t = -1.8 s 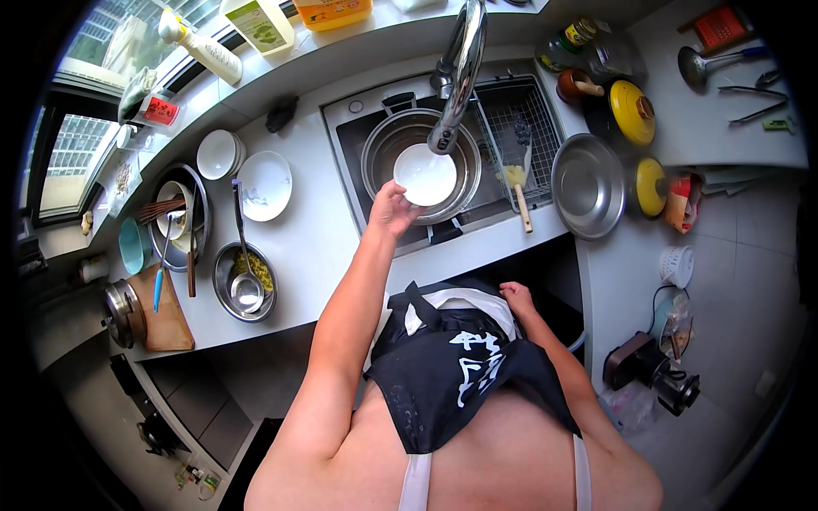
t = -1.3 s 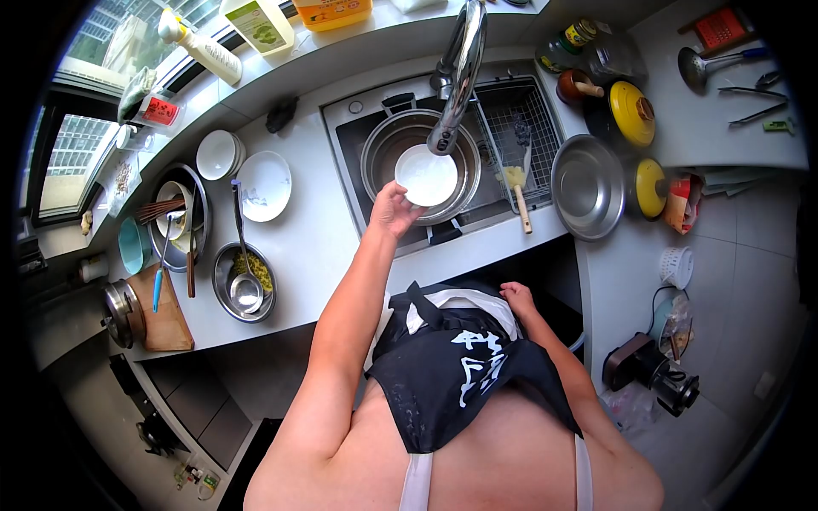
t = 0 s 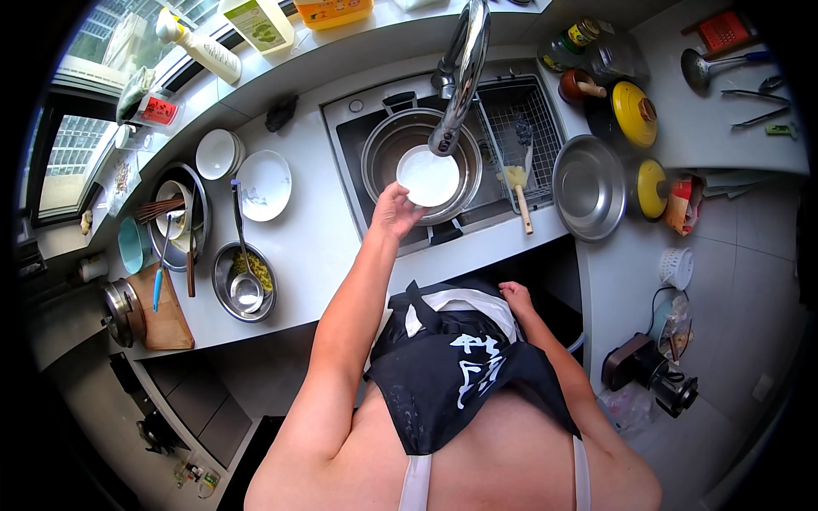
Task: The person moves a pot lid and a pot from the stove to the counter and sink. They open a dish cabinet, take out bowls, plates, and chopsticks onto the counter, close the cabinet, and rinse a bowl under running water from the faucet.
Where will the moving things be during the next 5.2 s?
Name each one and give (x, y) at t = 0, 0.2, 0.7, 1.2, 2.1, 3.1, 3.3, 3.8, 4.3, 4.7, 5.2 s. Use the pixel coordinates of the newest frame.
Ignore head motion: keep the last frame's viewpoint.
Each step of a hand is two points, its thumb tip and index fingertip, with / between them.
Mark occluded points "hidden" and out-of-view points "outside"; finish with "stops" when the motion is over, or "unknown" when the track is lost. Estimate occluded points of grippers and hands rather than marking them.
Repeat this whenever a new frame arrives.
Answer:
small white bowl: (427, 175) (428, 175) (427, 176) (404, 169) (426, 176) stops
left hand: (406, 186)/(410, 178) (407, 186)/(410, 178) (407, 187)/(409, 179) (416, 184)/(395, 172) (405, 184)/(406, 174) stops

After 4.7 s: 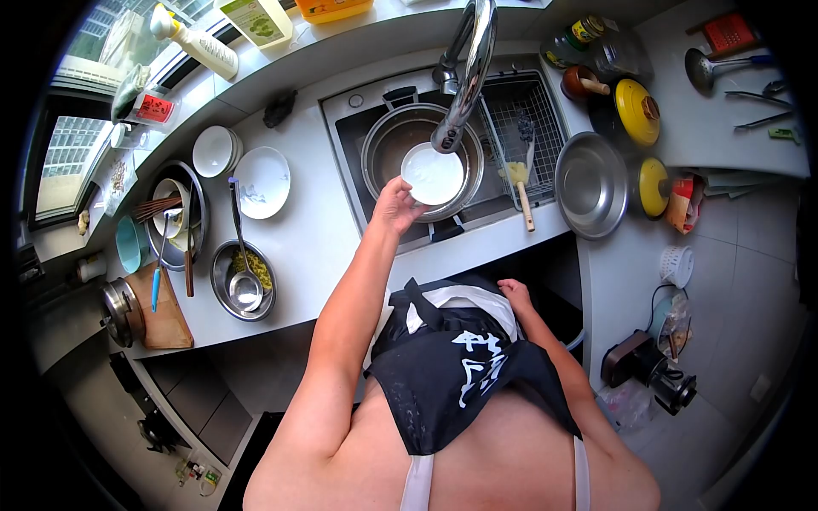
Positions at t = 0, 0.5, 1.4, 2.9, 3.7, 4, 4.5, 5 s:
small white bowl: (432, 174) (431, 174) (401, 163) (432, 169) stops
left hand: (410, 182)/(412, 174) (408, 183)/(411, 175) (411, 180)/(387, 157) (408, 178)/(413, 171) stops

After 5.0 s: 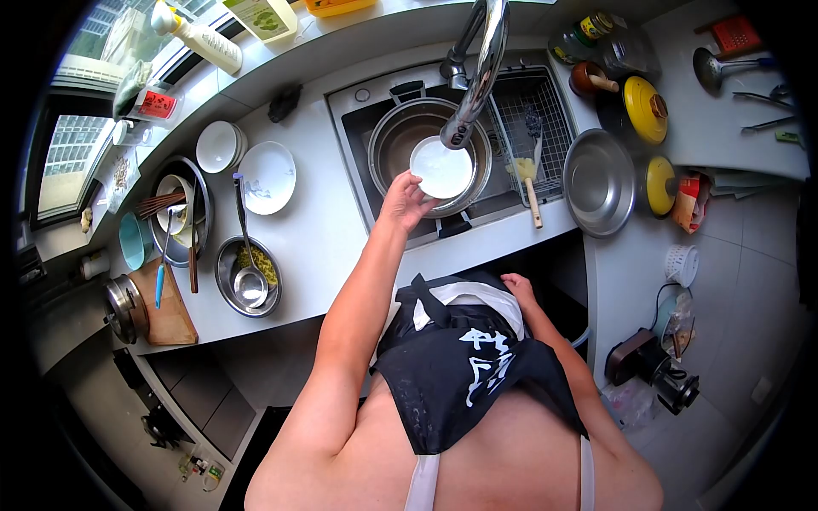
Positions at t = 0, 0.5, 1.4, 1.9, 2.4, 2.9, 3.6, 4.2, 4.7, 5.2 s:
small white bowl: (441, 167) (423, 165) (434, 169) (435, 167) (438, 168) (438, 168) (438, 169) (437, 167) (438, 165) (408, 156)
left hand: (419, 176)/(417, 165) (429, 172)/(408, 161) (412, 178)/(414, 172) (412, 175)/(415, 169) (413, 175)/(417, 169) (413, 177)/(417, 171) (415, 176)/(420, 170) (413, 176)/(417, 170) (418, 174)/(413, 161) (418, 173)/(392, 152)
right hand: (503, 278)/(500, 274) (504, 278)/(501, 274) (504, 279)/(501, 275) (503, 275)/(499, 270) (503, 275)/(499, 270) (498, 248)/(493, 246) (461, 212)/(468, 187) (461, 212)/(467, 186) (474, 242)/(469, 234) (482, 249)/(477, 242)

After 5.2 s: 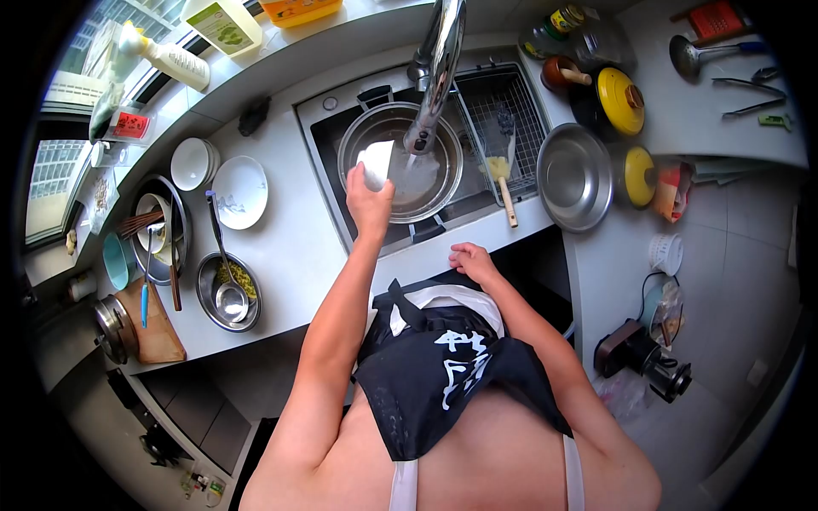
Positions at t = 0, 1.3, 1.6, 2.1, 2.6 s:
small white bowl: (376, 164) (405, 167) stops
left hand: (386, 179)/(360, 160) (381, 178)/(384, 171) (380, 179)/(383, 171) unknown
right hand: (457, 251)/(451, 245) (456, 253)/(451, 247) (460, 249)/(454, 244) (468, 232)/(462, 229) (484, 154)/(476, 151)

